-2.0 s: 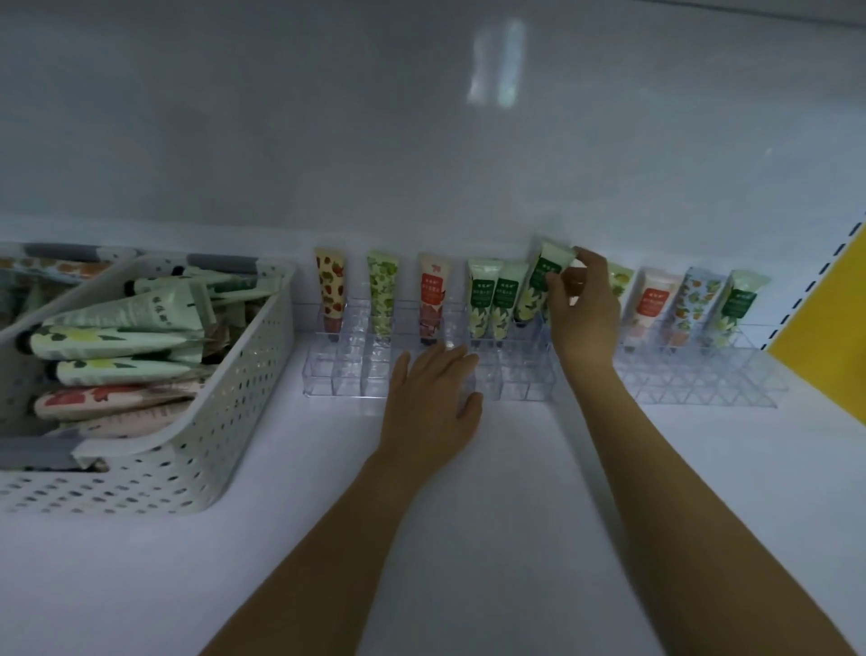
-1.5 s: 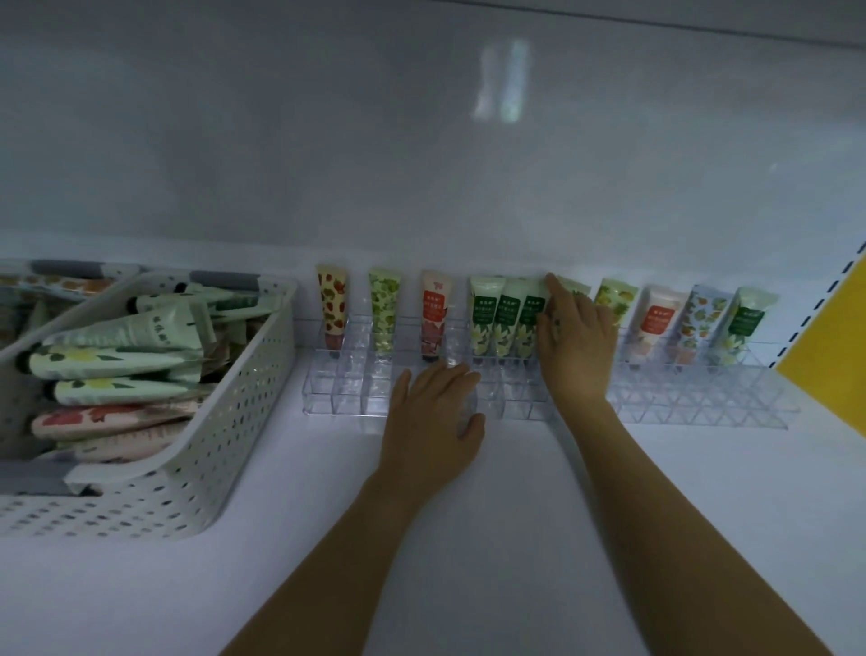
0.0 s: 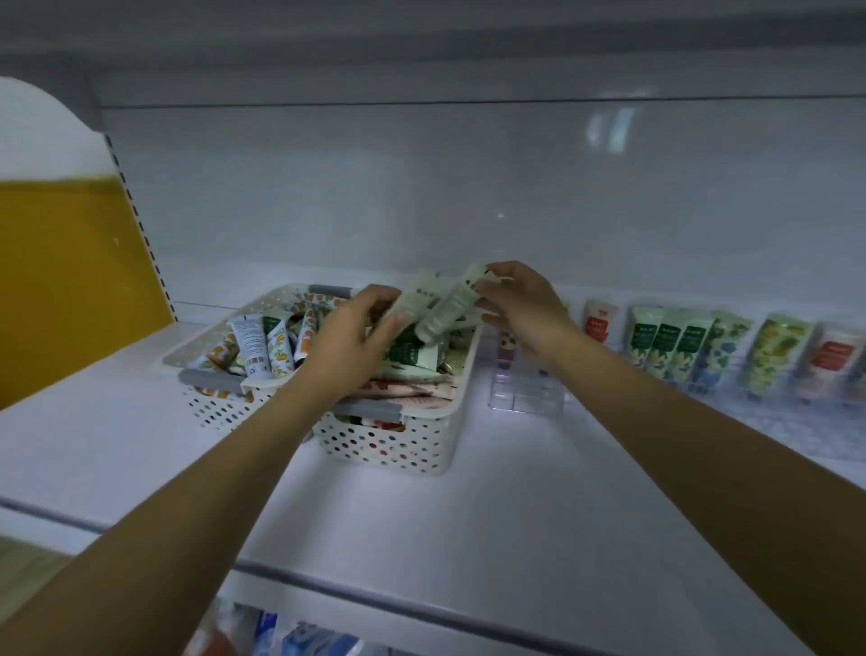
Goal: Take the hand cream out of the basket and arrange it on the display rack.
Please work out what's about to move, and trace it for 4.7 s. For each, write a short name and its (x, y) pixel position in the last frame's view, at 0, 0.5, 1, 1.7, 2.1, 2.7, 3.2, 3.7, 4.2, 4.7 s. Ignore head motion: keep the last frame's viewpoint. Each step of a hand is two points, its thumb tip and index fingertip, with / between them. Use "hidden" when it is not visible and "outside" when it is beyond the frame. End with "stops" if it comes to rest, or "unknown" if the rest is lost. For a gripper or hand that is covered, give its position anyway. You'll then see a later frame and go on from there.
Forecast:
pale green hand cream tube with dark green label: (453, 304) (695, 372) (715, 429) (672, 337) (649, 345) stops
pale green hand cream tube with dark green label: (410, 303) (619, 347) (633, 382) (613, 369) (622, 371) (692, 356) (685, 348) (675, 352) stops
left hand: (407, 306)/(408, 291) (640, 344)/(614, 341) (640, 387)/(625, 369) (625, 375)/(608, 354) (629, 378)/(614, 351) (638, 402)/(623, 366) (636, 412)/(624, 372) (638, 410)/(622, 373) (437, 288)/(453, 265) (393, 332)/(396, 314)
right hand: (477, 284)/(475, 274) (676, 312)/(656, 327) (719, 387)/(694, 391) (675, 332)/(684, 335) (649, 354)/(659, 336) (706, 351)/(717, 338) (700, 346)/(708, 334) (695, 358)/(709, 337) (530, 342)/(520, 328) (418, 341)/(438, 310)

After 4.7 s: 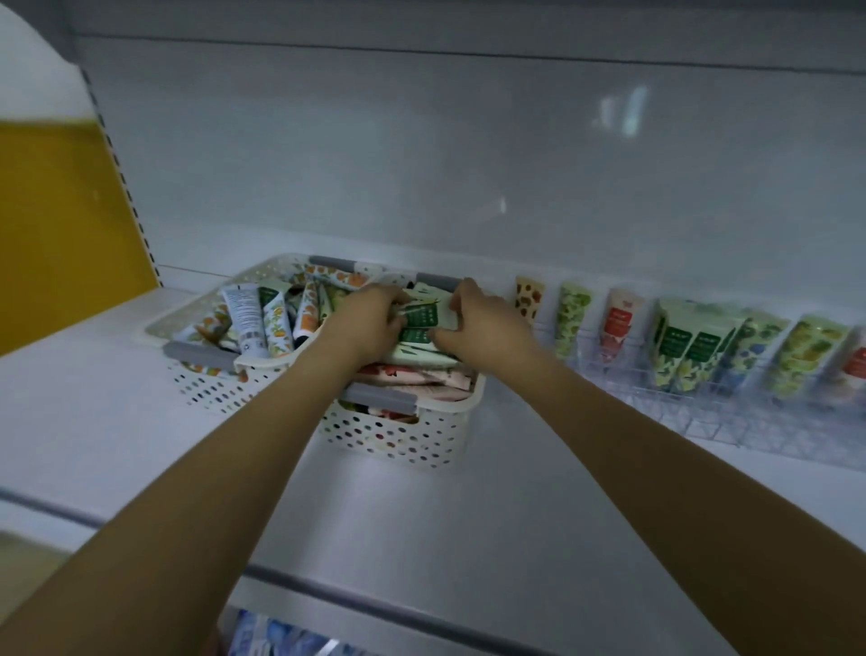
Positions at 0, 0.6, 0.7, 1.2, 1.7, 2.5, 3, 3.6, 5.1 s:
pale green hand cream tube with dark green label: (422, 334) (471, 293) (528, 269) (767, 427) (726, 420) (739, 343) (734, 356) hidden hidden
pale green hand cream tube with dark green label: (421, 315) (435, 263) (465, 251) (698, 394) (688, 411) (682, 375) (677, 372) (711, 353) (685, 361)
left hand: (402, 312)/(406, 292) (428, 270)/(420, 258) (464, 256)/(457, 249) (701, 405)/(695, 381) (689, 428)/(689, 410) (681, 395)/(685, 380) (680, 388)/(676, 364) (670, 388)/(645, 363) (440, 314)/(457, 296)
right hand: (431, 323)/(452, 290) (501, 267)/(494, 258) (561, 242)/(557, 227) (791, 387)/(778, 360) (721, 437)/(734, 420) (736, 366)/(745, 347) (746, 367)/(765, 342) (711, 362)/(718, 344) (491, 297)/(483, 273)

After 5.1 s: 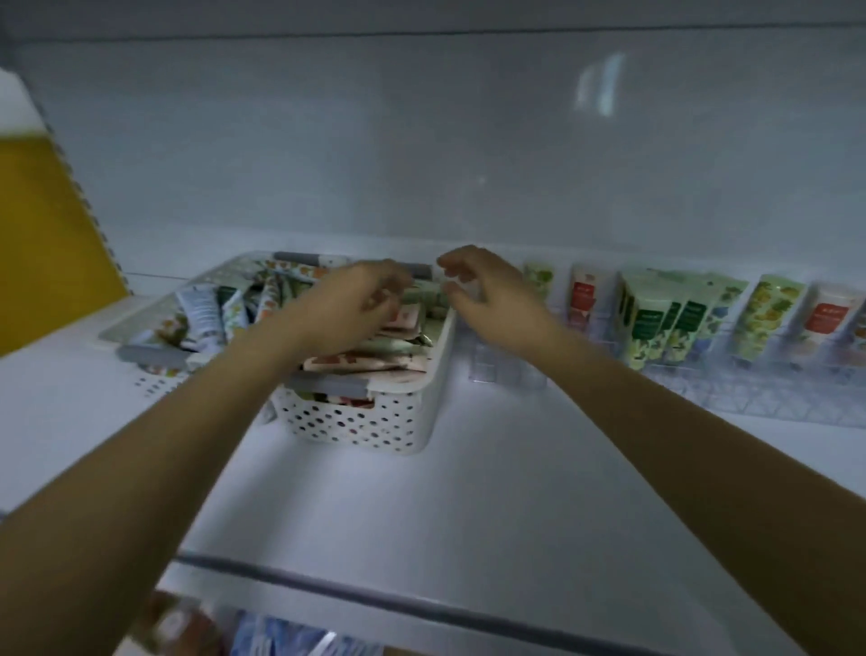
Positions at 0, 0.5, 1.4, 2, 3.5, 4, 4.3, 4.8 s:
pale green hand cream tube with dark green label: hidden (397, 295) (639, 344) (777, 414) (672, 332) stops
pale green hand cream tube with dark green label: (386, 348) (368, 332) (576, 317) (684, 360) (651, 328) (671, 330) (750, 315) (701, 337)
left hand: (394, 299)/(413, 279) (361, 339)/(368, 316) (562, 308)/(588, 317) (673, 364)/(698, 372) (643, 340)/(639, 332) (649, 342)/(641, 329) (648, 391)/(642, 362) (645, 391)/(647, 354)
right hand: (445, 278)/(438, 255) (423, 297)/(418, 280) (647, 308)/(610, 313) (769, 395)/(752, 374) (692, 328)/(684, 314) (663, 337)/(673, 333) (740, 323)/(747, 320) (702, 344)/(704, 336)

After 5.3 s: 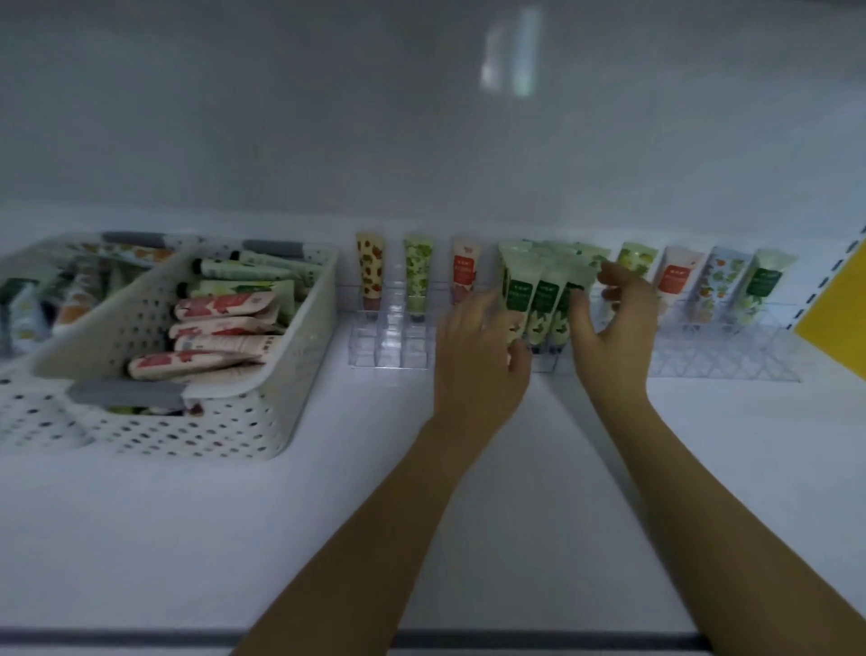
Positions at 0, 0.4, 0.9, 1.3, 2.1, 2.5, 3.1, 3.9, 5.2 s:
pale green hand cream tube with dark green label: (275, 262) (270, 262) (265, 262) (262, 275) (321, 209) (517, 288) (554, 330) (544, 290) hidden
pale green hand cream tube with dark green label: (244, 271) (246, 271) (249, 272) (239, 274) (279, 192) (488, 269) (523, 317) (459, 324) (509, 314)
left hand: (514, 341)/(517, 331) (262, 245)/(276, 226) (214, 275)/(235, 255) (209, 269)/(237, 248) (294, 233)/(276, 175) (505, 286)/(496, 285) (531, 357)/(522, 326) (493, 351)/(474, 318) (516, 355)/(513, 318)
right hand: (580, 289)/(603, 265) (317, 281)/(322, 262) (282, 274)/(281, 246) (267, 296)/(273, 284) (340, 192)/(319, 170) (524, 270)/(512, 261) (544, 317)/(563, 339) (524, 306)/(547, 286) (508, 334)/(521, 306)

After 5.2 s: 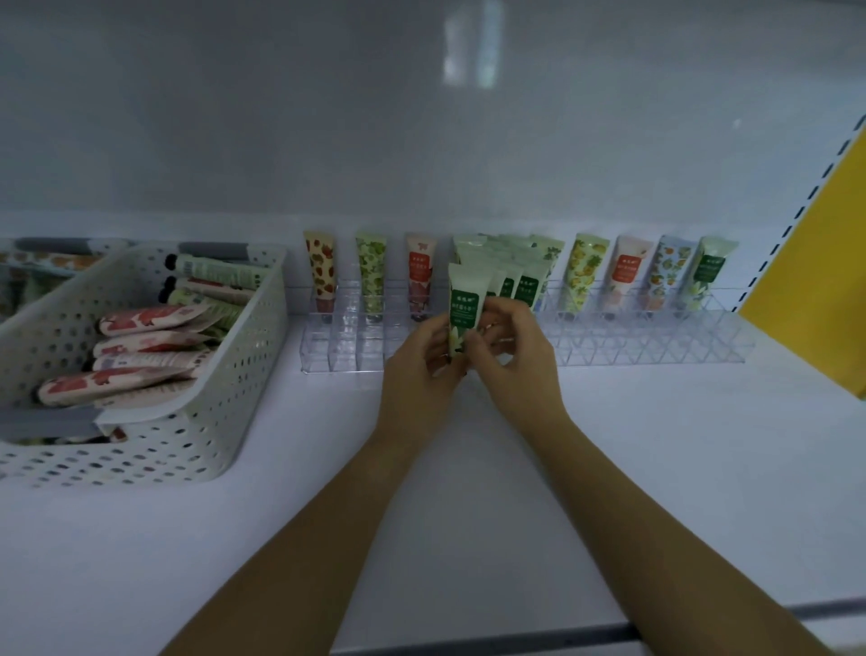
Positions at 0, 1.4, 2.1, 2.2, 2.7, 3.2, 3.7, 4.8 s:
pale green hand cream tube with dark green label: (464, 311) (500, 313) stops
pale green hand cream tube with dark green label: (219, 272) (219, 272) (219, 272) (201, 269) (183, 260) (377, 232) (582, 302) (540, 308)
pink hand cream tube with red label: (154, 318) (154, 318) (154, 318) (156, 315) (151, 315) (119, 223) (432, 306) (451, 323)
left hand: (472, 352)/(468, 315) (454, 325)/(450, 295) (138, 305)/(172, 282) (146, 306)/(175, 283) (152, 309)/(178, 293) (180, 221)/(158, 211) (432, 302)/(451, 294) (451, 330)/(451, 307)
right hand: (463, 331)/(475, 302) (516, 300)/(531, 275) (240, 270)/(238, 245) (241, 275)/(241, 254) (209, 243)/(236, 262) (395, 158)/(353, 186) (578, 284)/(576, 277) (532, 307)/(555, 285)

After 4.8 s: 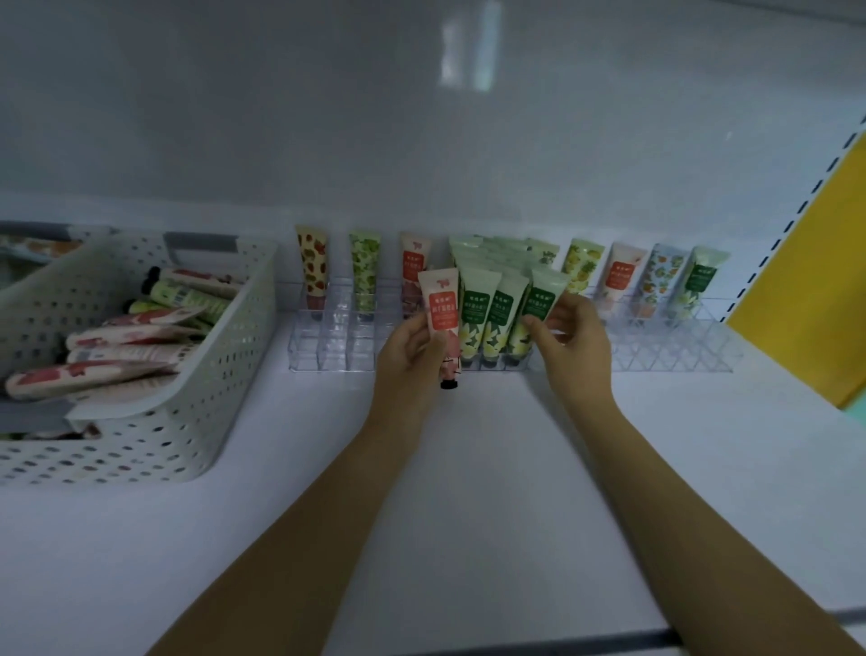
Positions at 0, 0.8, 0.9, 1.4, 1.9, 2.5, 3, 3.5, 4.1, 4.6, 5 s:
pale green hand cream tube with dark green label: (534, 312) (524, 318) (512, 326) stops
pink hand cream tube with red label: (444, 325) (435, 318) (436, 315) (449, 286) (434, 247) (431, 267) (412, 271) (388, 275) (388, 275) hidden hidden
pink hand cream tube with red label: (135, 334) (135, 334) (135, 334) (135, 334) (135, 334) (135, 334) (148, 322) (159, 312) (288, 218) (428, 255) (432, 256)
pink hand cream tube with red label: (131, 354) (131, 354) (131, 354) (131, 354) (131, 354) (131, 354) (131, 354) (131, 354) (101, 287) (325, 250) (345, 291)
left hand: (444, 332)/(444, 308) (437, 329)/(446, 305) (439, 324)/(450, 300) (442, 314)/(447, 295) (430, 354)/(423, 326) (426, 341)/(424, 318) (128, 222)/(162, 202) (120, 314)/(142, 309) (132, 287)/(137, 286) (383, 260)/(360, 245) (361, 300)/(371, 276)
right hand: (526, 310)/(550, 289) (518, 324)/(545, 290) (533, 312)/(567, 279) (454, 244)/(453, 235) (450, 205)/(447, 199) (440, 219)/(437, 217) (175, 243)/(173, 242) (174, 297)/(179, 292) (316, 155)/(309, 154) (441, 197)/(437, 195) (455, 202)/(440, 192)

